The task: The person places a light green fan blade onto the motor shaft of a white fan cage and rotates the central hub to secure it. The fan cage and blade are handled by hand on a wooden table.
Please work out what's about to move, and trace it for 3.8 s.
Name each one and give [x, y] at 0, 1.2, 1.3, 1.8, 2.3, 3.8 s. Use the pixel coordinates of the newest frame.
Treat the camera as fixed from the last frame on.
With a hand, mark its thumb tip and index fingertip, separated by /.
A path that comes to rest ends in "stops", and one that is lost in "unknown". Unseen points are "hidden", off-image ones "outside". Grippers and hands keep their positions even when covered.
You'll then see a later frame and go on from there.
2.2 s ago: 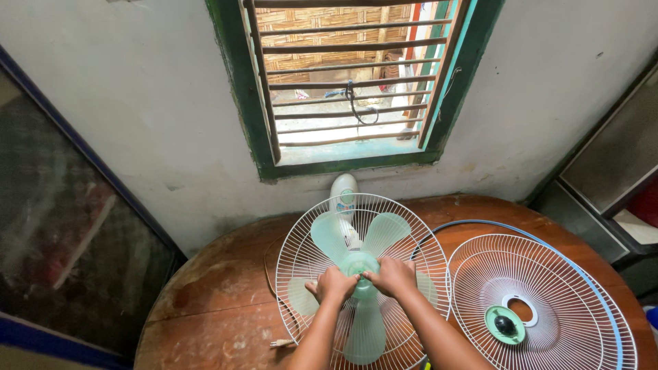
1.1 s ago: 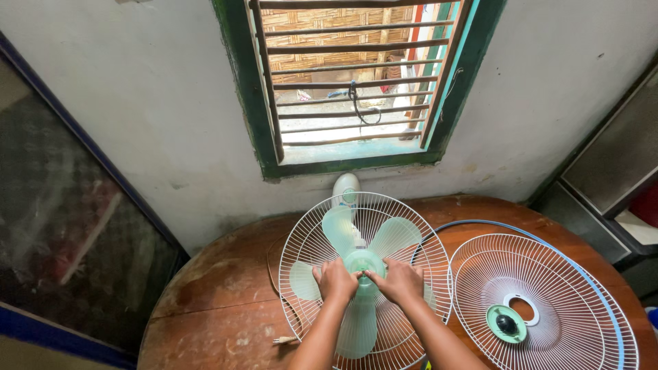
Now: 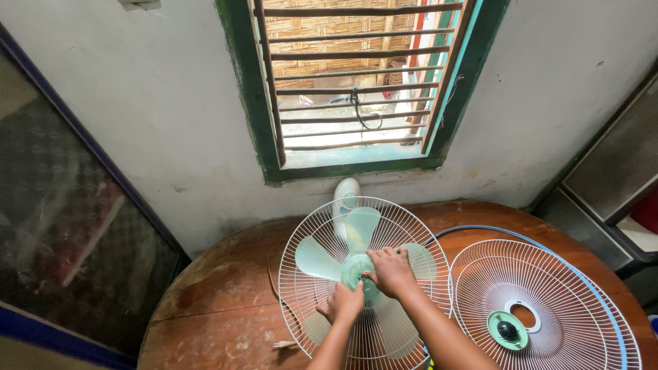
left hand: [363, 282]/[344, 287] [364, 281]/[348, 283] [363, 281]/[348, 282] [362, 279]/[346, 282] [362, 280]/[346, 281] [361, 297]/[344, 277]
right hand: [363, 274]/[369, 251] [367, 275]/[377, 262] [367, 275]/[377, 263] [367, 273]/[377, 262] [367, 273]/[377, 264] [367, 276]/[382, 278]

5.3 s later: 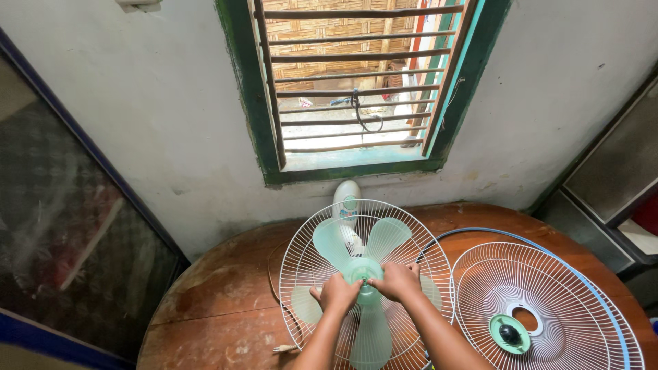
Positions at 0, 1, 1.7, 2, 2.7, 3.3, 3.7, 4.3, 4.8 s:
left hand: [362, 282]/[346, 283] [362, 283]/[344, 284] [362, 283]/[345, 284] [362, 283]/[344, 283] [361, 282]/[343, 282] [361, 280]/[340, 268] [360, 280]/[351, 258] [354, 285]/[334, 282] [357, 290]/[339, 281]
right hand: [368, 283]/[382, 279] [369, 283]/[383, 282] [369, 283]/[381, 283] [370, 282]/[382, 283] [369, 282]/[381, 282] [374, 267]/[385, 256] [370, 273]/[381, 258] [370, 282]/[380, 275] [371, 284]/[381, 282]

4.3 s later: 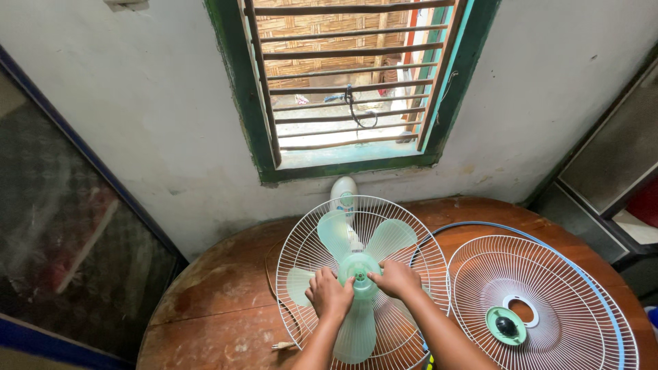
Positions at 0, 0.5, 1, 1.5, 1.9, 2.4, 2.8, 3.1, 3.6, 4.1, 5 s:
left hand: [353, 279]/[333, 276] [356, 283]/[338, 275] [354, 284]/[339, 274] [353, 283]/[338, 273] [353, 279]/[340, 268] [353, 275]/[337, 262] [356, 278]/[338, 275] stops
right hand: [369, 276]/[379, 268] [370, 277]/[380, 275] [369, 277]/[380, 278] [369, 277]/[380, 279] [369, 278]/[384, 283] [372, 269]/[385, 250] [367, 273]/[377, 270] stops

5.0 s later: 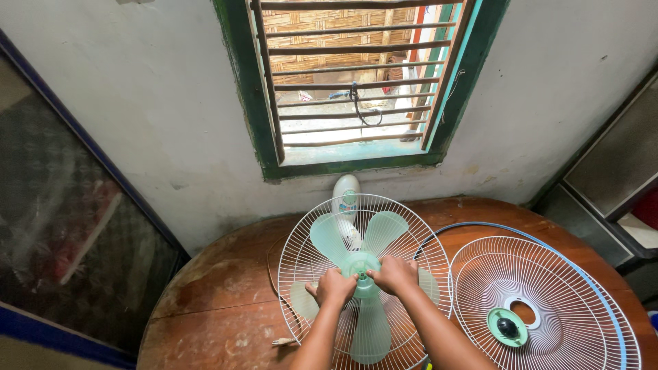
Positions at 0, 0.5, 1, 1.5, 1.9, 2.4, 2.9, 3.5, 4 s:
left hand: [357, 276]/[341, 273] [356, 275]/[344, 275] [359, 300]/[350, 297] [365, 298]/[352, 299] [360, 281]/[349, 284] [359, 275]/[347, 280] [359, 274]/[347, 280] [360, 274]/[345, 281] [360, 274]/[342, 276]
right hand: [368, 273]/[379, 272] [368, 273]/[378, 272] [371, 262]/[379, 241] [370, 269]/[368, 245] [370, 272]/[376, 255] [368, 274]/[377, 260] [368, 273]/[376, 265] stops

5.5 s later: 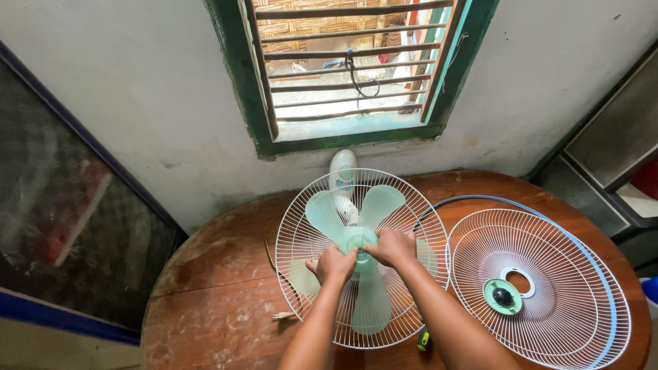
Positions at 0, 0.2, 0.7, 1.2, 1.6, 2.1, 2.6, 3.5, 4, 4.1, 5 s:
left hand: [357, 249]/[343, 253] [356, 249]/[338, 248] [356, 250]/[341, 253] [357, 249]/[340, 253] [356, 249]/[340, 252] [356, 249]/[340, 251] [355, 250]/[330, 232] [354, 252]/[327, 244] [356, 250]/[339, 242] [357, 251]/[340, 245] [356, 251]/[341, 246]

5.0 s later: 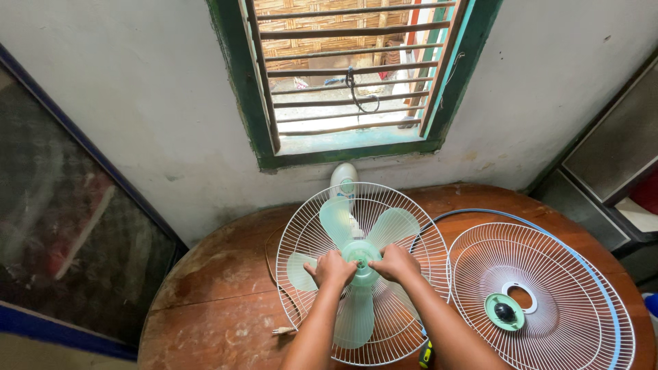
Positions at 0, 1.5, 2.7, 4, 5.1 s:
left hand: [357, 264]/[342, 259] [356, 263]/[339, 260] [356, 278]/[337, 272] [356, 268]/[343, 272] [355, 267]/[341, 268]
right hand: [370, 264]/[379, 262] [368, 264]/[376, 260] [370, 262]/[373, 239] [367, 267]/[378, 250] [367, 266]/[378, 250]

